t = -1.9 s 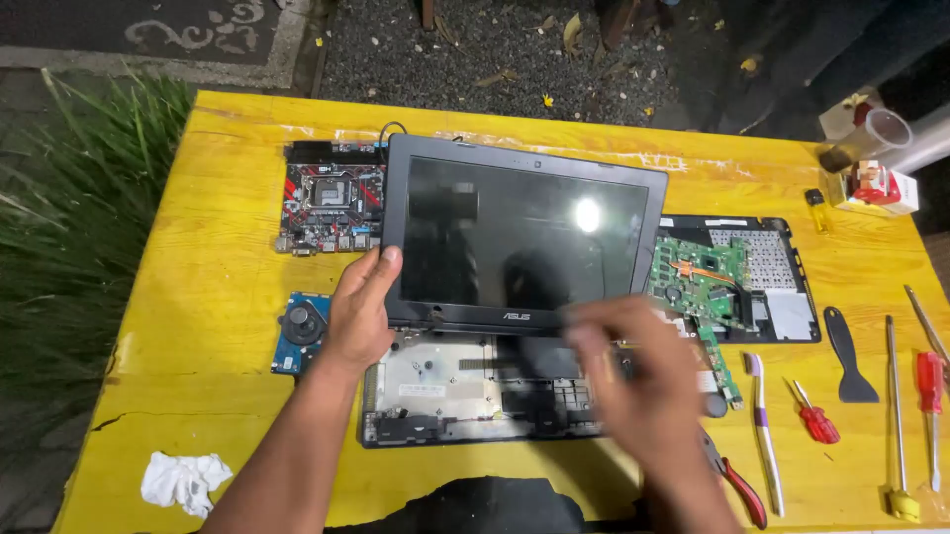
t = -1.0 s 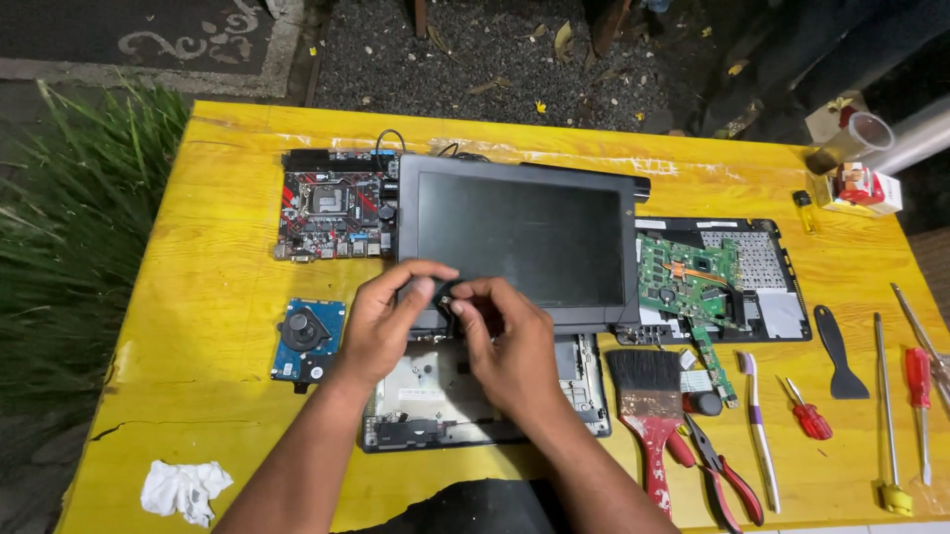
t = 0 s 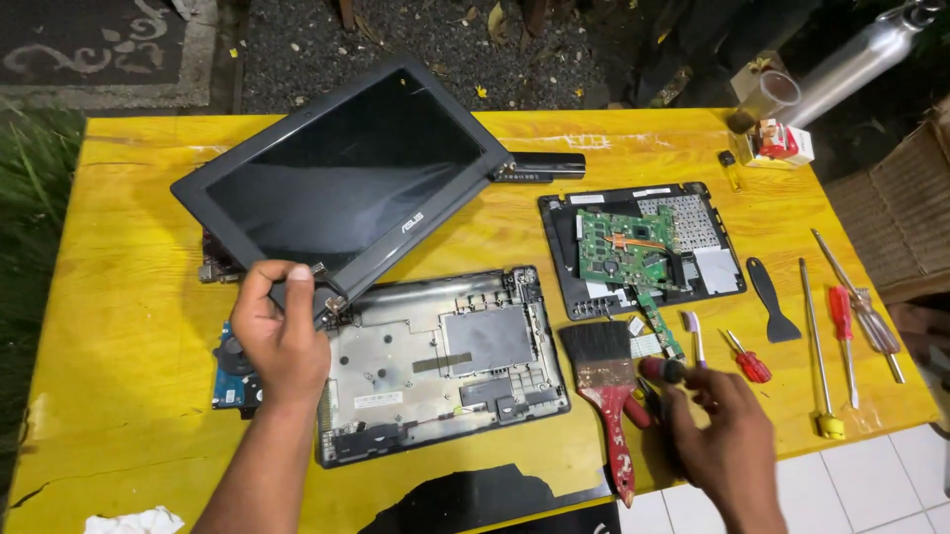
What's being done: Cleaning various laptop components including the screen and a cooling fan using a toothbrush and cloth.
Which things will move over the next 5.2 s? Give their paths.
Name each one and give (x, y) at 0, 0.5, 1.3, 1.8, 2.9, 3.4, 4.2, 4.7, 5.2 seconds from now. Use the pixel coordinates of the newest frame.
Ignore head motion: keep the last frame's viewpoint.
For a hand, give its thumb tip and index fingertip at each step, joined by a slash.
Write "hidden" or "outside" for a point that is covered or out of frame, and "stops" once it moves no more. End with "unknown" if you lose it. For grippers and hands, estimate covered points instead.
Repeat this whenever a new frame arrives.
ASUS laptop screen: (344, 185) (355, 192) (391, 199) (398, 198) (406, 204) (405, 204) (418, 200) (419, 201) (426, 200)
white and purple toothbrush: (698, 356) (698, 356) (492, 355) (349, 280) (437, 310) (423, 321) (379, 377) (378, 346) (370, 374)
small pink and black cylinder: (663, 371) (682, 374) (673, 382) stops
left hand: (298, 270)/(308, 282) (315, 271)/(321, 278) (363, 291)/(366, 284) (392, 301)/(375, 290) (385, 300)/(379, 300) (371, 297)/(377, 298) (334, 282)/(354, 289) (328, 280)/(355, 292) (313, 275)/(344, 301)
right hand: (672, 396)/(682, 377) (691, 384)/(700, 365) (520, 373)/(495, 350) (403, 302)/(382, 278) (497, 353)/(459, 293) (479, 360)/(445, 300) (430, 410)/(408, 358) (441, 389)/(417, 333) (431, 406)/(406, 349)

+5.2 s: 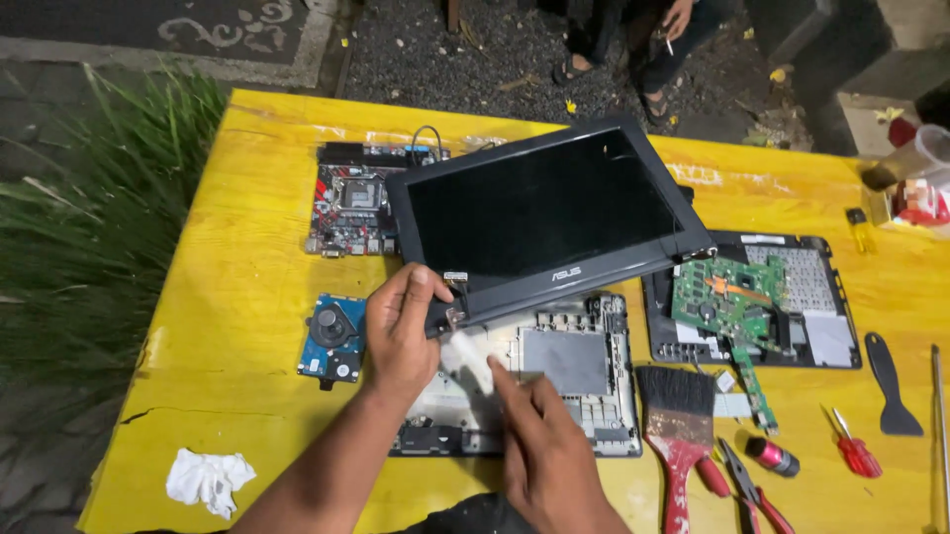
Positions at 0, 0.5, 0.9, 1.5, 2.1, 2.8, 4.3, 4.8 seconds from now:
ASUS laptop screen: (546, 217) (532, 208) (543, 213) (537, 204) (534, 207) (526, 208) (537, 219) (535, 224)
white and purple toothbrush: (490, 389) (511, 370) (528, 355) (570, 346) (576, 334) (603, 332) (566, 333) (511, 371)
left hand: (423, 272)/(446, 302) (428, 267)/(445, 250) (428, 266)/(389, 213) (438, 271)/(398, 242) (427, 268)/(399, 235) (413, 263)/(396, 226) (418, 265)/(399, 231) (414, 267)/(399, 233)
right hand: (510, 424)/(497, 361) (518, 418)/(519, 363) (522, 404)/(529, 343) (562, 381)/(580, 326) (586, 373)/(576, 334) (609, 373)/(608, 316) (567, 366)/(563, 332) (517, 399)/(500, 373)

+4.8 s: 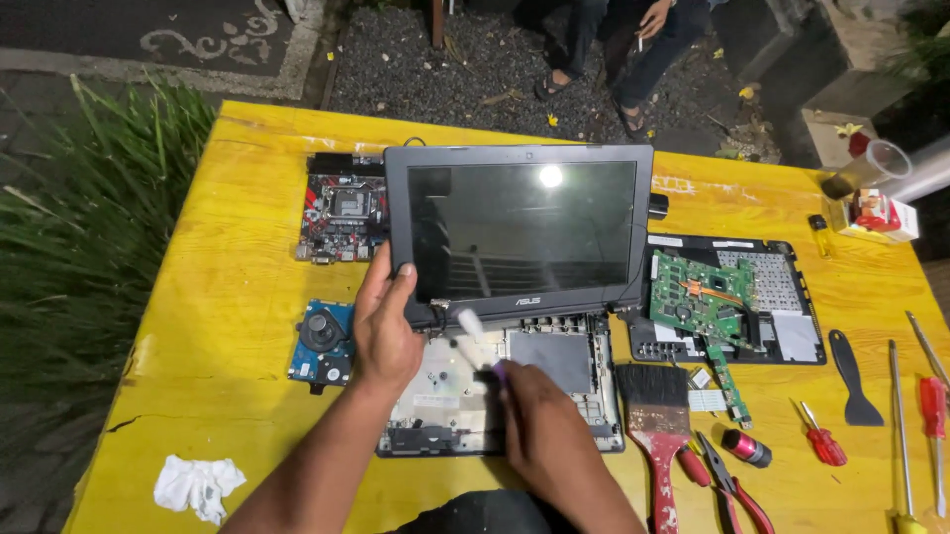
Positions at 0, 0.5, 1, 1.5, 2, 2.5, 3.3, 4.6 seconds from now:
ASUS laptop screen: (520, 230) (510, 230) (535, 242) (551, 261) (558, 258) (559, 271) (560, 261) (570, 269)
white and purple toothbrush: (499, 371) (522, 362) (541, 269) (549, 229) (509, 265) (555, 201) (493, 276) (499, 269)
left hand: (405, 271)/(389, 239) (398, 270)/(393, 237) (412, 280)/(417, 247) (413, 282)/(429, 254) (407, 280)/(428, 253) (435, 288)/(455, 257) (423, 282)/(444, 253) (421, 287)/(431, 260)
right hand: (505, 397)/(488, 373) (528, 384)/(513, 362) (546, 293)/(539, 265) (558, 246)/(544, 223) (524, 282)/(518, 280) (569, 231)/(555, 197) (520, 294)/(493, 280) (526, 301)/(509, 292)

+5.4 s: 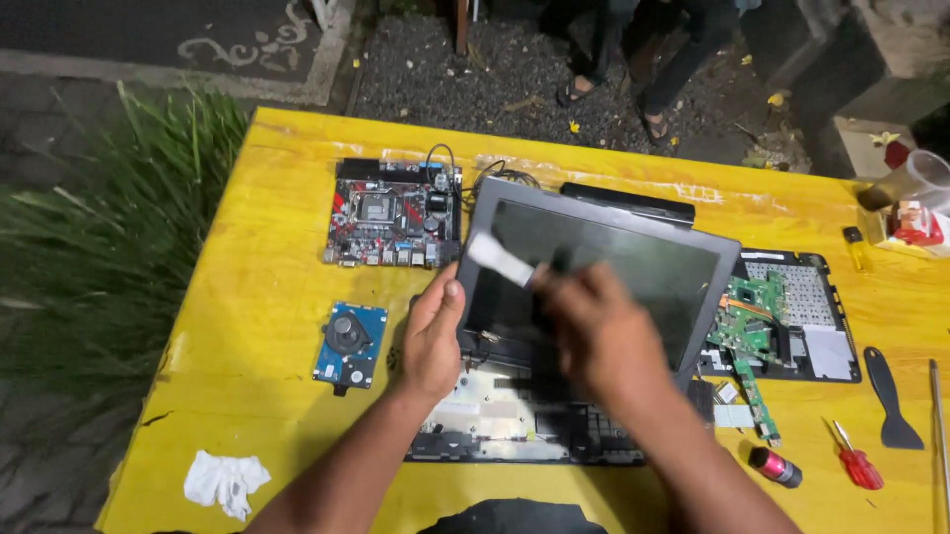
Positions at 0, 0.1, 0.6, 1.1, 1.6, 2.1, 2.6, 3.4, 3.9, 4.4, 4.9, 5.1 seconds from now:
ASUS laptop screen: (591, 282) (583, 272) (606, 281) (679, 248) (587, 292) (494, 233) (525, 260) (532, 282) (537, 288) (516, 266) (497, 250) (495, 253)
white and purple toothbrush: (537, 279) (541, 318) (767, 328) outside (648, 195) (510, 299) (514, 293) (547, 265) (594, 219) (635, 275) (584, 307) (525, 392)
left hand: (443, 290)/(466, 264) (445, 281)/(446, 259) (450, 281)/(446, 255) (475, 300)/(500, 281) (520, 358)/(533, 342) (539, 320)/(542, 309) (513, 352)/(523, 325) (525, 358)/(534, 327) (517, 358)/(527, 322) (494, 340)/(500, 301) (448, 324)/(447, 370) (442, 310)/(432, 361)
right hand: (559, 318)/(536, 287) (562, 350)/(543, 312) (738, 337)/(737, 351) (883, 244)/(906, 218) (669, 182)/(651, 197) (511, 307)/(495, 191) (538, 348)/(515, 263) (585, 340)/(558, 240) (610, 297)/(610, 199) (632, 319)/(647, 253) (596, 366)/(595, 286) (566, 459)/(524, 374)

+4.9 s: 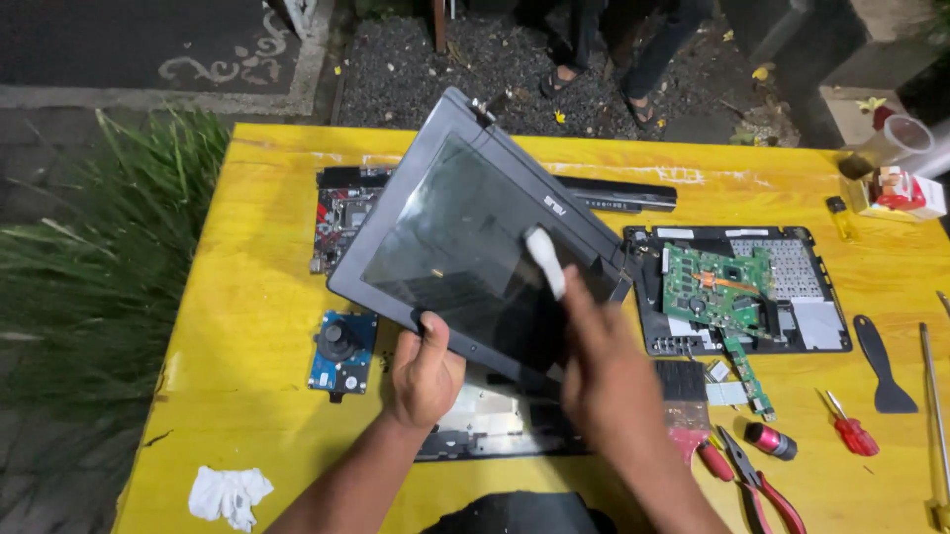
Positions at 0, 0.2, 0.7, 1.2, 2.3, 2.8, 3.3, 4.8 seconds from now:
ASUS laptop screen: (478, 245) (473, 248) (521, 322) (574, 331) (652, 317) (567, 315) (386, 285) (253, 213)
white and purple toothbrush: (563, 294) (512, 382) (695, 414) (733, 446) (796, 468) (706, 445) (515, 398) (578, 461)
red and black motherboard: (350, 220) (350, 220) (350, 220) (350, 220) (399, 214) (408, 213) stops
left hand: (435, 321)/(437, 366) (423, 307)/(419, 359) (411, 282)/(441, 271) (434, 276)/(437, 240) (354, 217)/(339, 203) (389, 294)/(390, 264) (323, 423)/(320, 380) (202, 299)/(160, 273)
right hand: (580, 351)/(571, 272) (556, 444)/(509, 364) (653, 421)/(659, 423) (672, 442)/(695, 465) (735, 450)/(741, 481) (651, 443)/(675, 458) (471, 419)/(480, 382) (556, 483)/(551, 440)

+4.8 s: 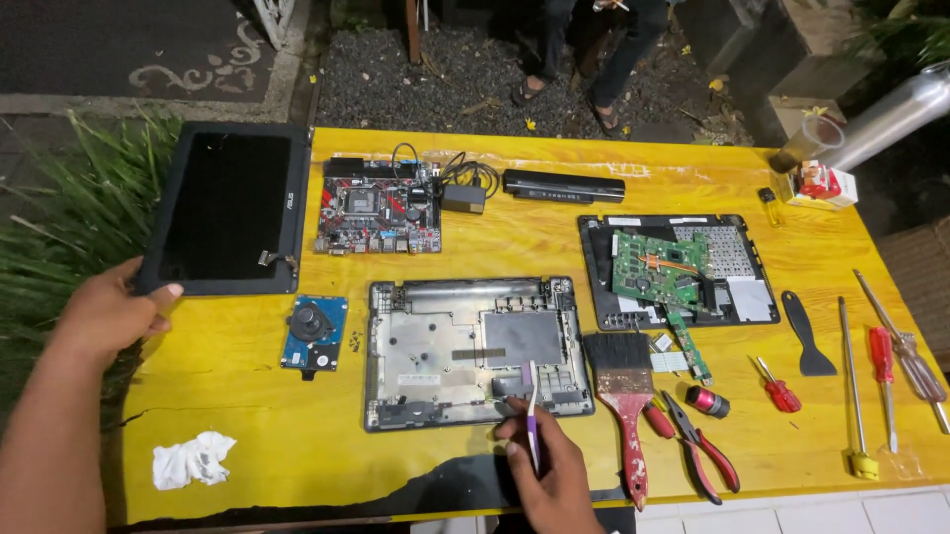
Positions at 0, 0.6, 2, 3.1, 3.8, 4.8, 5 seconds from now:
white and purple toothbrush: (531, 423) (533, 422) (499, 354) (339, 314) (394, 321) (640, 418) (671, 399)
small black cooling fan: (309, 320) (309, 320) (415, 315) (302, 371) (287, 367) (443, 265) (439, 270)
red-handled paintbrush: (623, 396) (623, 396) (623, 396) (623, 396) (623, 396) (616, 384) (643, 363)
left hand: (177, 287)/(135, 264) (186, 292)/(151, 276) (426, 336)/(418, 287) (308, 389)/(282, 349) (283, 388)/(259, 352) (440, 278)/(438, 243) (437, 282)/(433, 246)
right hand: (511, 442)/(508, 406) (513, 441)/(508, 404) (487, 370)/(474, 359) (331, 339)/(340, 340) (391, 333)/(382, 326) (617, 431)/(645, 396) (643, 410)/(673, 384)

